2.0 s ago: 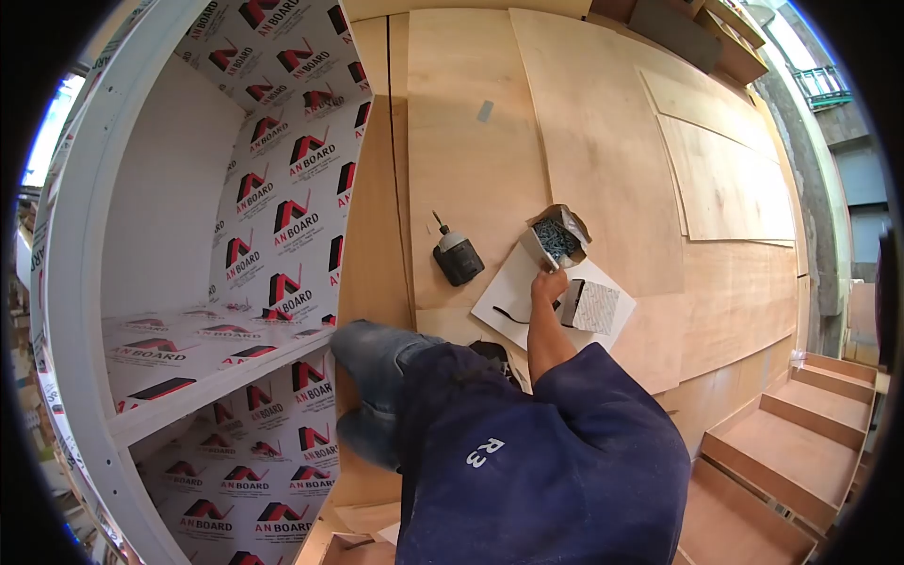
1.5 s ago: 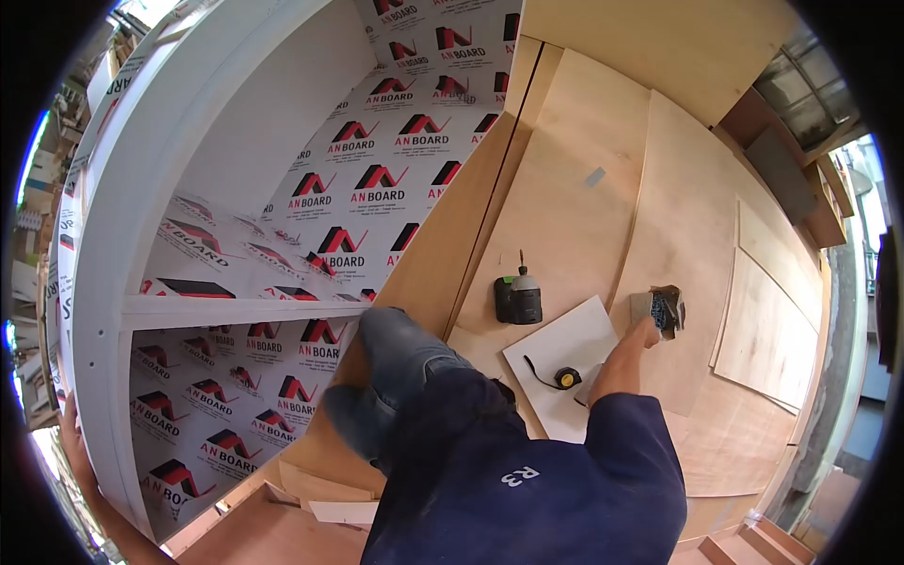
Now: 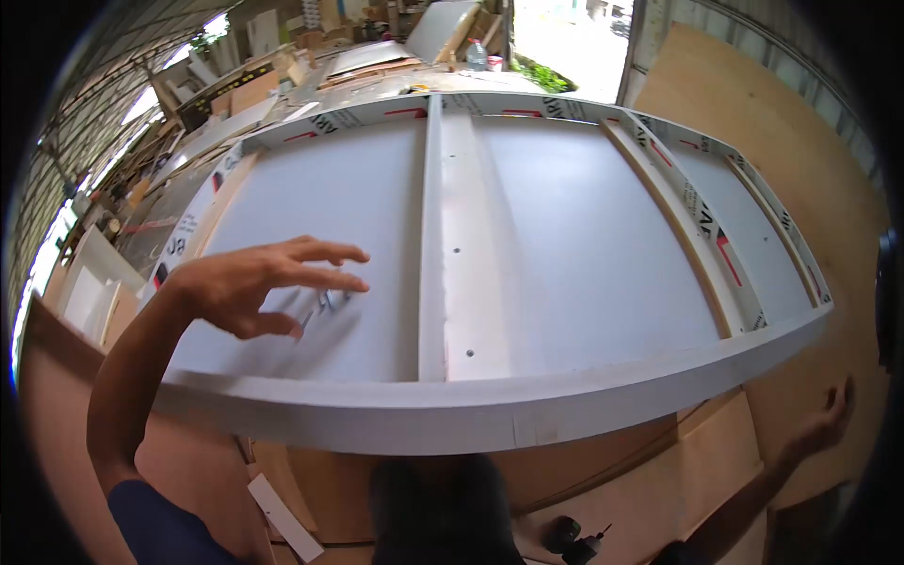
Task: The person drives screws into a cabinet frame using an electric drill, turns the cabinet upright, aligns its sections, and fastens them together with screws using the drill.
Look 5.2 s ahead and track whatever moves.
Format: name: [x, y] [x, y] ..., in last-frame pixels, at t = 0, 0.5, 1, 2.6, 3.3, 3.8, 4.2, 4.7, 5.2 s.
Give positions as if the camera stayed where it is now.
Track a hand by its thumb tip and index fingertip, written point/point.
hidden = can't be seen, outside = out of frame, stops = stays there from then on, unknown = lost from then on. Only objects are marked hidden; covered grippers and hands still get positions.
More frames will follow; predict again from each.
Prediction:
left hand: [292, 333]/[366, 293] [300, 325]/[321, 314] [308, 311]/[320, 290] [330, 458]/[353, 440] outside outside outside [548, 544]/[554, 539] [325, 416]/[308, 382]
right hand: [841, 390]/[845, 378] [775, 227]/[771, 223] [770, 241]/[768, 245] outside outside outside outside outside outside

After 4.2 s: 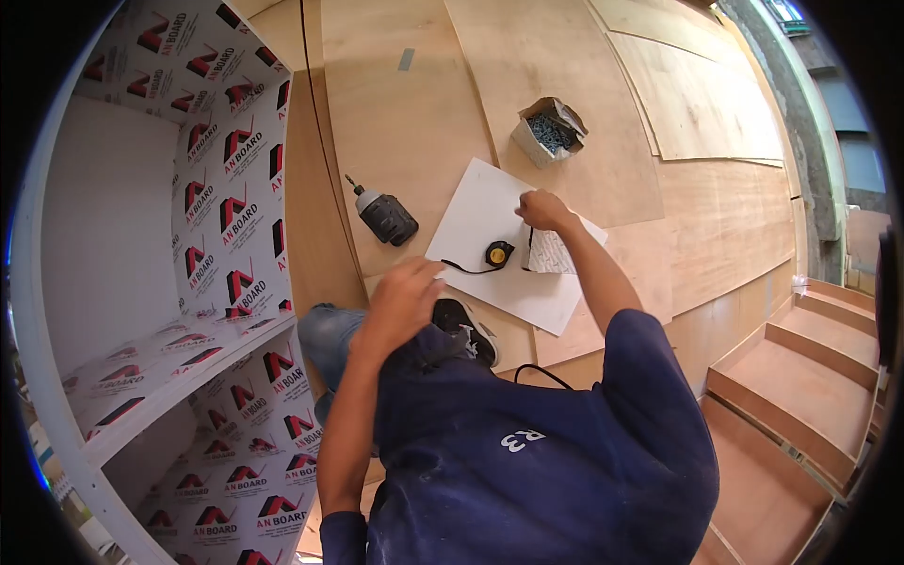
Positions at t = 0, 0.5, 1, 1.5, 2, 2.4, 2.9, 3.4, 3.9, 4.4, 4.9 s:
white two-compartment cabinet: [177, 318] [177, 318] [177, 318] [177, 318] [177, 318] [177, 318] [177, 318] [129, 340] [123, 341] [158, 332] [157, 318]
cordless drill: [384, 216] [384, 216] [384, 216] [411, 175] [426, 150] [400, 158] stops
small white screw box with flap: [548, 250] [548, 244] [562, 235] stops
left hand: [438, 282]/[440, 267] [249, 350]/[248, 336] [154, 554]/[132, 564] [158, 545]/[130, 555] [159, 548]/[128, 555] [169, 547]/[135, 550] outside outside outside outside outside
right hand: [517, 211]/[526, 212] [554, 238]/[539, 237] [411, 230]/[422, 192] [393, 184]/[409, 168] [403, 138]/[431, 129] [258, 232]/[269, 233] [95, 513]/[134, 487] [108, 498]/[125, 469] [100, 524]/[117, 498] [95, 489]/[120, 478] [62, 453]/[94, 400]

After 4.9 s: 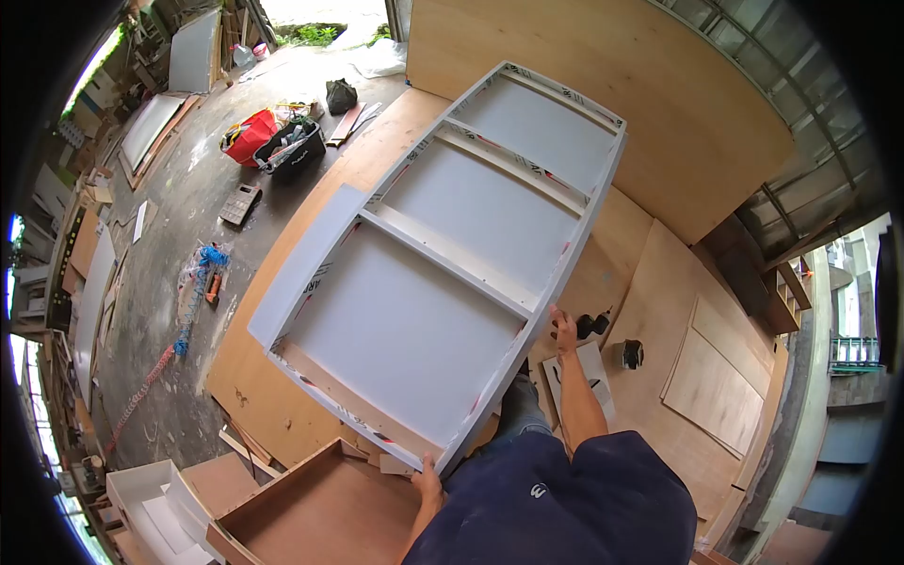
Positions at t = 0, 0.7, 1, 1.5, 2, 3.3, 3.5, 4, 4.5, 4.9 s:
white two-compartment cabinet: [459, 261] [461, 244] [466, 247] [472, 293] [465, 334] [445, 320] [438, 327] [449, 318] stops
left hand: [427, 454]/[428, 459] [405, 456]/[418, 466] [393, 456]/[403, 465] [360, 446]/[366, 443] [320, 416]/[330, 409] [344, 401]/[299, 376] [348, 388]/[324, 365] [345, 380]/[320, 360] [326, 365]/[297, 324] [313, 354]/[283, 317]
right hand: [552, 309]/[552, 311] [538, 282]/[536, 283] [533, 274]/[530, 277] [519, 240]/[500, 247] [504, 243]/[493, 237] [491, 315]/[502, 304] [496, 323]/[512, 311] [446, 432]/[450, 431] [444, 428]/[453, 435] [483, 383]/[509, 381]

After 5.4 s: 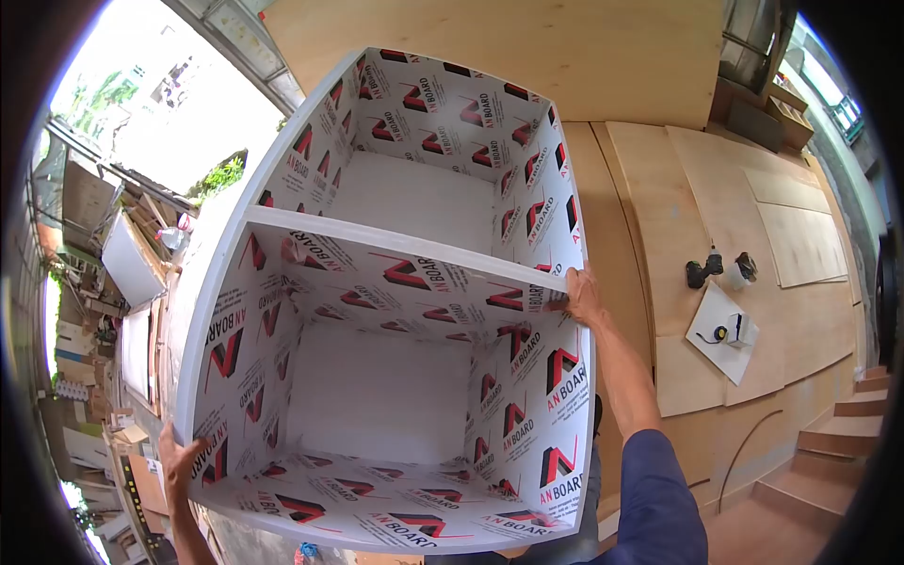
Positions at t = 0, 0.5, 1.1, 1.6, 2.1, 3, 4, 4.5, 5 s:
white two-compartment cabinet: [395, 297] [378, 323] [346, 293] [361, 282] [393, 255] [381, 236] [378, 251] [390, 253] [377, 251]
left hand: [204, 444]/[176, 424] [206, 414]/[203, 401] [209, 403]/[208, 397] [213, 399]/[210, 400] [480, 329]/[411, 294] [524, 253]/[470, 228] [535, 275]/[475, 230] [538, 268]/[475, 231] [523, 274]/[454, 255]
right hand: [546, 308]/[569, 283] [529, 302]/[546, 273] [506, 270]/[517, 234] [501, 269]/[511, 232] [500, 250]/[499, 234] [490, 253]/[497, 239] [535, 227]/[510, 234] [533, 221]/[529, 224] [501, 261]/[520, 239]

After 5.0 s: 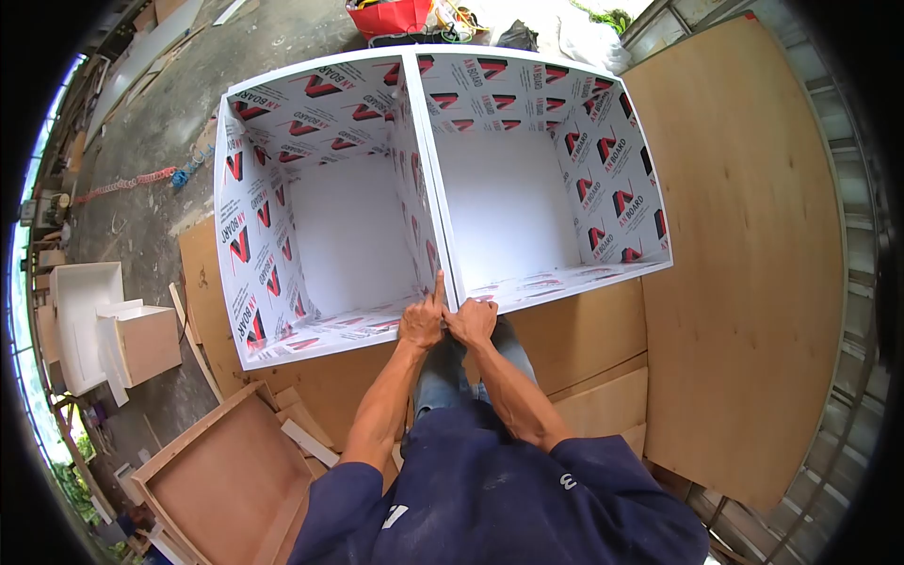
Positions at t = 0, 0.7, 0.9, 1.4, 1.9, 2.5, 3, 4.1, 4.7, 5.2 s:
white two-compartment cabinet: [431, 198] [439, 201] [440, 195] [447, 201] [453, 233] [454, 251] [456, 256] [430, 284] [425, 264] [414, 179]
left hand: [437, 322]/[435, 271] [384, 339]/[381, 330] [387, 340]/[384, 335] [398, 342]/[390, 336] [411, 362]/[406, 354] [411, 382]/[408, 374] [402, 393]/[390, 386] [287, 390]/[275, 383] [228, 330]/[217, 330] [439, 271]/[420, 254]
right hand: [440, 306]/[467, 313] [445, 310]/[460, 309] [449, 311]/[465, 309] [455, 317]/[471, 314] [464, 334]/[481, 328] [459, 358]/[474, 351] [478, 351]/[493, 343] [487, 318]/[505, 316] [441, 185]/[458, 170] [366, 54]/[386, 48]

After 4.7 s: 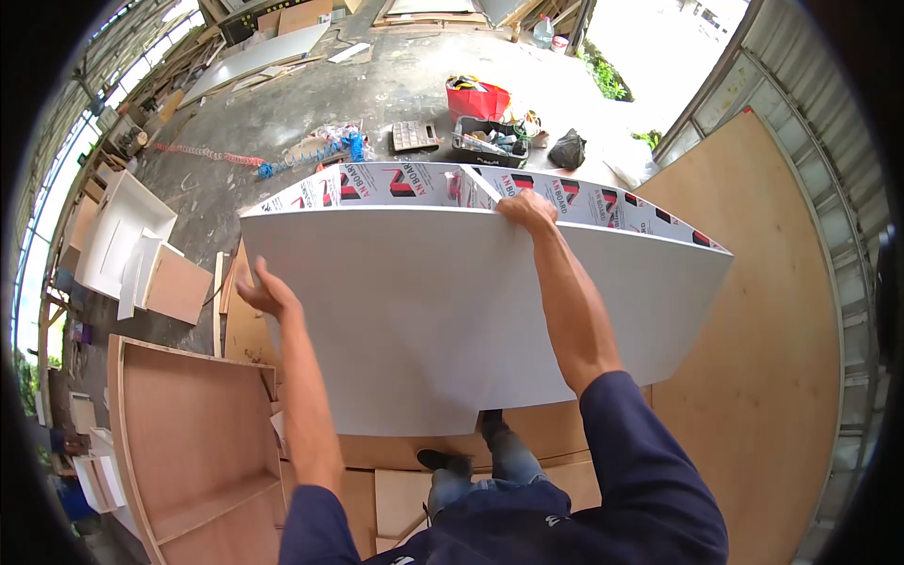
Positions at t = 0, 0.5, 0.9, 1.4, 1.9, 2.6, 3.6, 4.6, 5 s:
white two-compartment cabinet: [473, 297] [477, 218] [472, 181] [469, 169] [465, 160] [462, 146] [466, 155] [465, 164] [467, 179]
left hand: [259, 258]/[246, 264] [484, 324]/[468, 299] [480, 268]/[467, 247] [478, 248]/[466, 229] [479, 203]/[468, 187] [477, 174]/[467, 159] [296, 228]/[267, 238] [283, 244]/[283, 254] [278, 294]/[279, 300]
right hand: [503, 206]/[518, 206] [459, 110]/[473, 116] [450, 91]/[457, 97] [455, 84]/[462, 94] [449, 83]/[458, 82] [448, 88]/[455, 83] [462, 217]/[472, 194] [477, 220]/[484, 230] [486, 253]/[491, 257]

